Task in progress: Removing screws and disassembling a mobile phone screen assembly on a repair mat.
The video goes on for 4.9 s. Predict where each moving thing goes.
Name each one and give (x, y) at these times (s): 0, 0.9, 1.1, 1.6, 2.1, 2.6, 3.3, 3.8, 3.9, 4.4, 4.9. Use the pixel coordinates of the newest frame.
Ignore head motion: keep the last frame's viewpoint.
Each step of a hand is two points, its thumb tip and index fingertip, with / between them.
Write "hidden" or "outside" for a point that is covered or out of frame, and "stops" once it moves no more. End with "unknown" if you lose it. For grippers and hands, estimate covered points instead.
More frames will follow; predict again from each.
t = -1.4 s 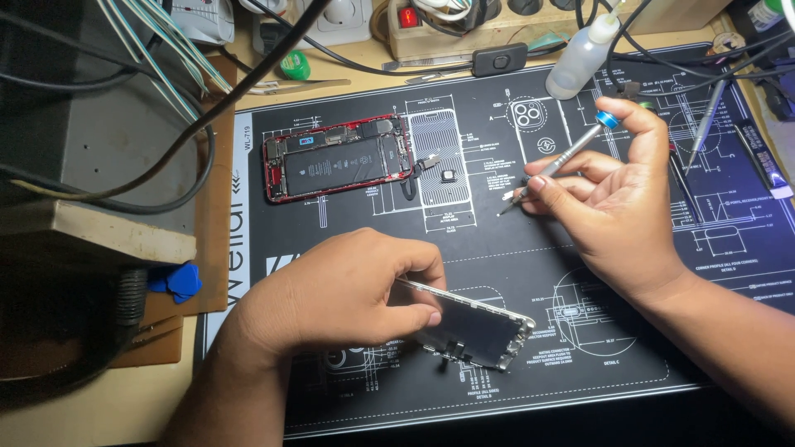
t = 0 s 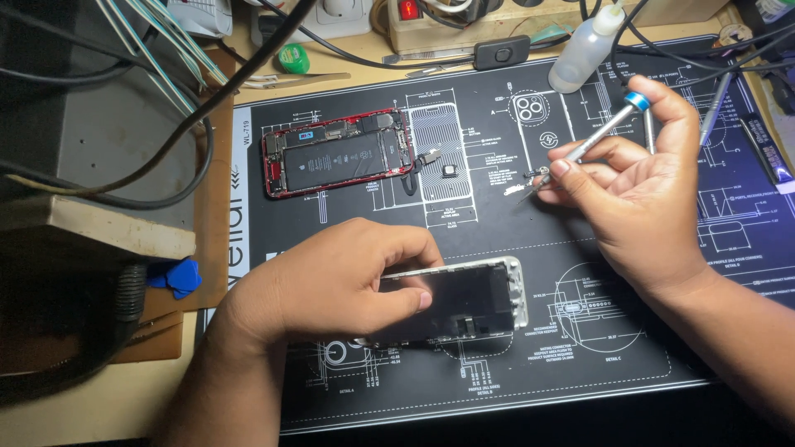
white-framed phone screen assembly: (441, 303) (447, 262) (450, 257) (469, 263) (480, 274) (478, 284) (467, 257) (494, 247) (497, 254) (505, 278) (494, 249)
silver screwdriver with blue cap: (588, 143) (642, 135) (640, 137) (667, 126) (673, 130) (670, 134) (677, 135) (664, 173) (671, 174) (695, 178) (701, 196)
left hand: (419, 297)/(427, 290) (448, 253)/(436, 216) (450, 253)/(439, 200) (457, 266)/(469, 236) (460, 283)/(496, 261) (463, 292)/(477, 277) (451, 249)/(438, 214) (523, 277)/(464, 226) (527, 283)/(459, 227) (532, 296)/(477, 236) (522, 281)/(461, 226)
right hand: (557, 169)/(630, 89) (602, 150)/(712, 77) (601, 150)/(707, 78) (636, 135)/(753, 65) (638, 140)/(759, 66) (633, 147)/(753, 71) (653, 138)/(770, 74) (635, 185)/(758, 109) (643, 183)/(767, 113) (655, 184)/outside (658, 206)/outside

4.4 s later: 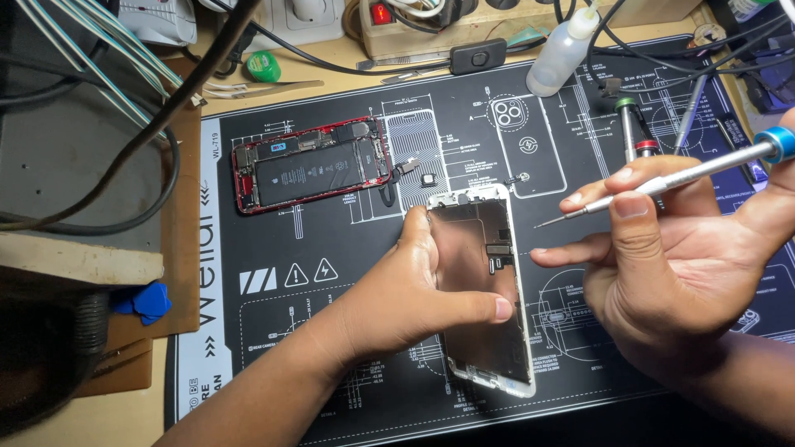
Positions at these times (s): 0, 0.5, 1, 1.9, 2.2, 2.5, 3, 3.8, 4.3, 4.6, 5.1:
white-framed phone screen assembly: (481, 288) (469, 258) (463, 251) (468, 278) (448, 254) (377, 206) (403, 224) (395, 213) (394, 215) (404, 223) (483, 285)
silver screwdriver with blue cap: (666, 183) (672, 201) (655, 226) (679, 175) (680, 164) (621, 150) (577, 172) (535, 273) (578, 231) (613, 211) (630, 187)
left hand: (507, 306)/(452, 245) (497, 292)/(436, 235) (499, 299)/(425, 235) (470, 292)/(444, 210) (425, 264)/(445, 203) (360, 212)/(370, 144) (395, 221)/(405, 165) (386, 213)/(390, 154) (386, 212)/(391, 157) (388, 228)/(401, 164) (467, 302)/(475, 254)
right hand: (627, 189)/(785, 128) (630, 212)/(794, 135) (610, 246)/(766, 150) (654, 178)/(745, 144) (649, 164)/(745, 143) (587, 162)/(709, 84) (542, 189)/(557, 161) (502, 247)/(500, 232) (537, 219)/(520, 211) (564, 196)/(537, 193) (548, 247)/(608, 241)

